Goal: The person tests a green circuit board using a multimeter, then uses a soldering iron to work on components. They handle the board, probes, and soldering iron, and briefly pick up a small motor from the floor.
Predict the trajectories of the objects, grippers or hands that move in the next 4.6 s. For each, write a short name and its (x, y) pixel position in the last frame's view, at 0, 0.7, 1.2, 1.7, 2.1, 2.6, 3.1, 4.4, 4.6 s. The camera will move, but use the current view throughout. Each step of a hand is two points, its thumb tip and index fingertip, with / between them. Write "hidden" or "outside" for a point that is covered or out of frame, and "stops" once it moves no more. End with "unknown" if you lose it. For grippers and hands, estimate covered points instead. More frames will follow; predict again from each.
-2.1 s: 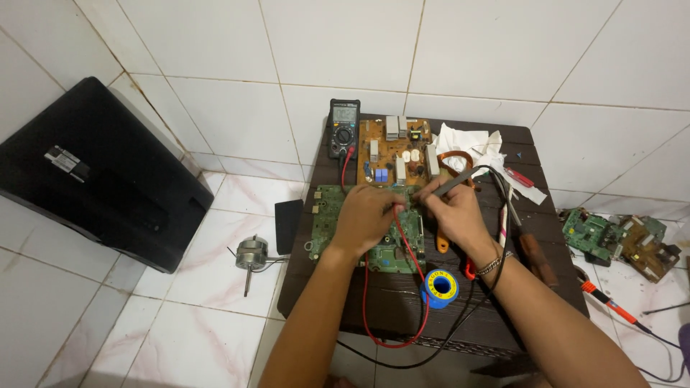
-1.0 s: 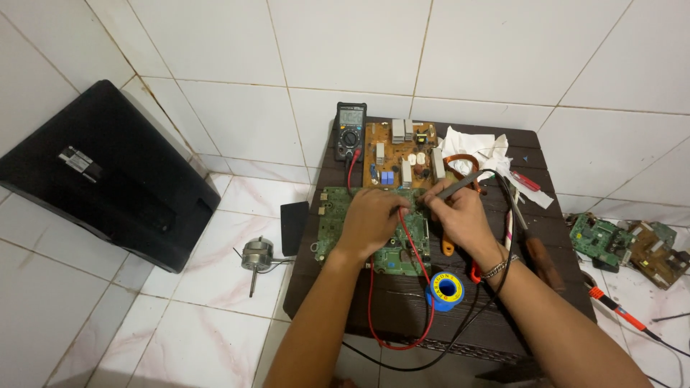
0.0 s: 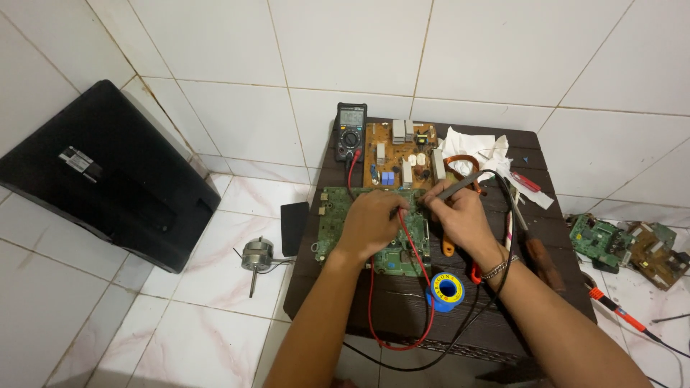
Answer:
black multimeter probe: (456, 188) (453, 189) (456, 188) (456, 188) (457, 188) (431, 136) stops
right hand: (425, 198)/(420, 199) (425, 191)/(419, 188) (429, 192)/(422, 189) (430, 193)/(423, 190) (432, 191)/(427, 187) (400, 148)/(404, 147) (403, 148)/(405, 144) stops

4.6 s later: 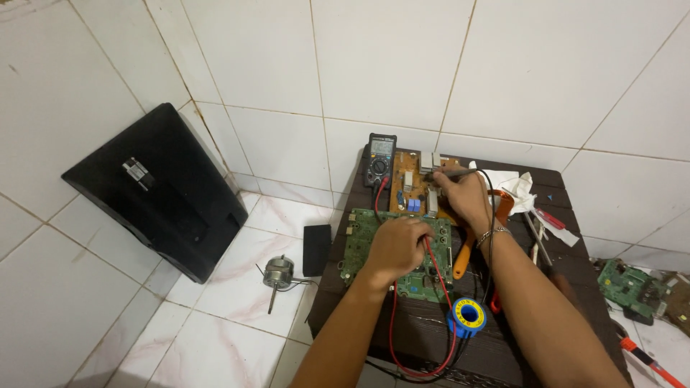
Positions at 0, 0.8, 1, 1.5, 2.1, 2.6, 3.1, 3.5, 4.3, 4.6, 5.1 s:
red multimeter probe: (426, 241) (426, 244) (427, 246) (478, 298) (538, 353) stops
black multimeter probe: (454, 172) (453, 174) (454, 176) (424, 225) (424, 225) (425, 229) (455, 235) (478, 236) (473, 250) stops
pink and white toothbrush: (536, 247) (536, 247) (536, 247) (536, 247) (536, 247) (536, 247) (536, 247) (536, 247) (536, 247) (531, 287) (535, 267)
left hand: (426, 237)/(431, 240) (429, 237)/(428, 241) (430, 240)/(427, 239) (488, 282)/(488, 277) (493, 283)/(490, 263) (431, 247)/(422, 245) (472, 254)/(461, 255) (505, 257)/(491, 248) (358, 232)/(347, 230) (362, 236)/(345, 225) (359, 242)/(344, 226)
right hand: (430, 176)/(432, 174) (434, 174)/(435, 171) (442, 176)/(442, 170) (559, 243)/(553, 231) (567, 307)/(561, 279) (564, 311)/(562, 280) (567, 310)/(561, 280) (571, 314)/(564, 282) (550, 227)/(552, 215) (523, 256)/(523, 248) (524, 261)/(525, 253)

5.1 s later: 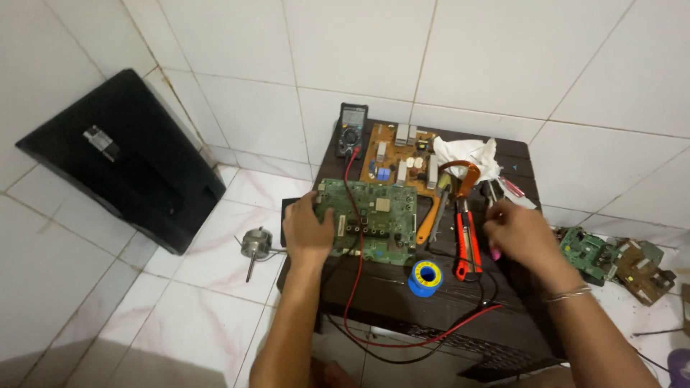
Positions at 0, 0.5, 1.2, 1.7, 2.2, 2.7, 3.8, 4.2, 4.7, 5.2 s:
pink and white toothbrush: (495, 232) (450, 203) (427, 217) (426, 223) (432, 212) (434, 204) (426, 214) (441, 211) (444, 211) (435, 218)
right hand: (484, 226)/(487, 219) (474, 222)/(464, 204) (454, 226)/(446, 212) (456, 226)/(447, 213) (455, 224)/(451, 207) (457, 223)/(450, 209) (455, 224)/(453, 215) (466, 222)/(466, 215) (469, 222)/(470, 215) (463, 224)/(465, 217)

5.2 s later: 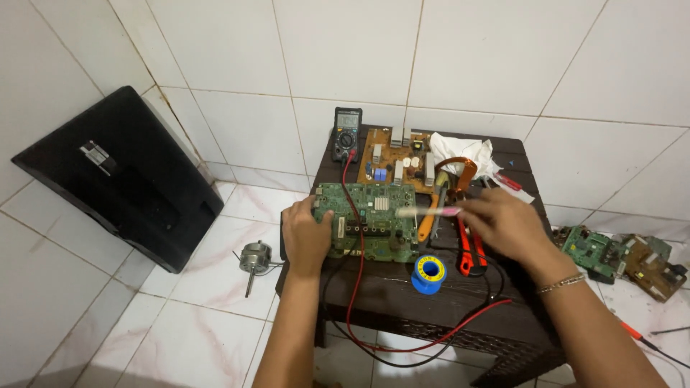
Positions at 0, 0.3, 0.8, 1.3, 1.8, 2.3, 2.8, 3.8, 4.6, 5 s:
large green circuit board: (365, 221) (364, 219) (365, 221) (365, 219) (365, 219) (374, 223) (374, 223) (356, 218) (424, 168) (421, 171)
red multimeter probe: (499, 303) (499, 303) (499, 303) (499, 303) (499, 303) (499, 303) (499, 303) (219, 337) hidden hidden
pink and white toothbrush: (434, 211) (432, 214) (431, 210) (444, 196) (441, 191) (526, 161) (505, 197) stops
left hand: (332, 213)/(315, 199) (331, 213)/(314, 198) (332, 213)/(315, 198) (331, 212)/(315, 198) (331, 213)/(314, 197) (349, 202)/(338, 191) (364, 252)/(365, 226) (334, 227)/(344, 216) (319, 218)/(317, 206) (432, 254)/(412, 236)
right hand: (463, 215)/(465, 208) (458, 215)/(459, 209) (457, 214)/(458, 207) (465, 206)/(468, 201) (462, 207)/(465, 199) (523, 185)/(534, 178) (453, 269)/(446, 232) (391, 207)/(405, 189) (449, 190)/(466, 182) (440, 211)/(464, 189)

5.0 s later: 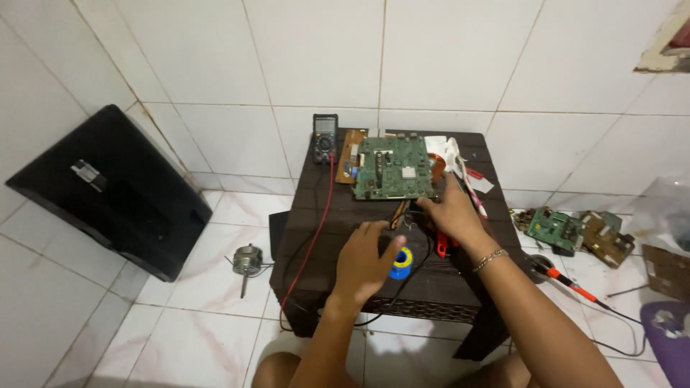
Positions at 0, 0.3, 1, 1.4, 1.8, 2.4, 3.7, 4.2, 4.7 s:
blue solder spool with yellow label: (401, 263) (401, 258) (423, 278) (377, 235) (388, 245) (374, 247) stops
orange-red utility knife: (443, 239) (443, 239) (443, 239) (443, 239) (442, 215) (475, 176) (463, 188) (467, 190) (470, 191)
left hand: (405, 240)/(388, 226) (421, 265)/(395, 240) (444, 263)/(440, 259) (391, 217)/(392, 215) (397, 241)/(393, 227) (413, 207)/(406, 161) (405, 213)/(407, 167) stops
right hand: (412, 202)/(432, 182) (430, 208)/(435, 189) (457, 251)/(454, 261) (498, 207)/(493, 207) (437, 221)/(447, 200) (471, 186)/(472, 161) (420, 196)/(419, 197) stops

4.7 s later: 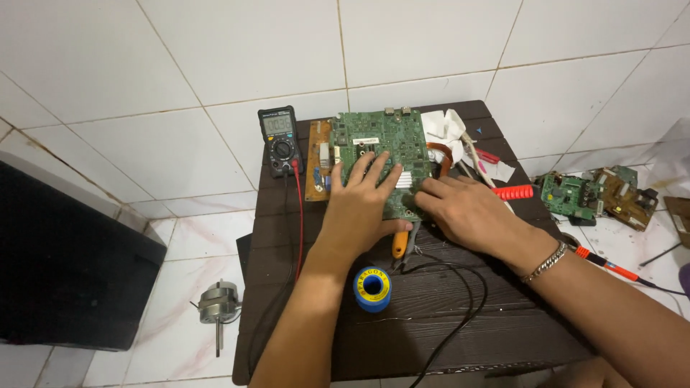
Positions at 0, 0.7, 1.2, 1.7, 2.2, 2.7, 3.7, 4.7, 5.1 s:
orange-red utility knife: (498, 194) (501, 194) (500, 194) (501, 194) (503, 195) (504, 194) (511, 188) (498, 192) (499, 190)

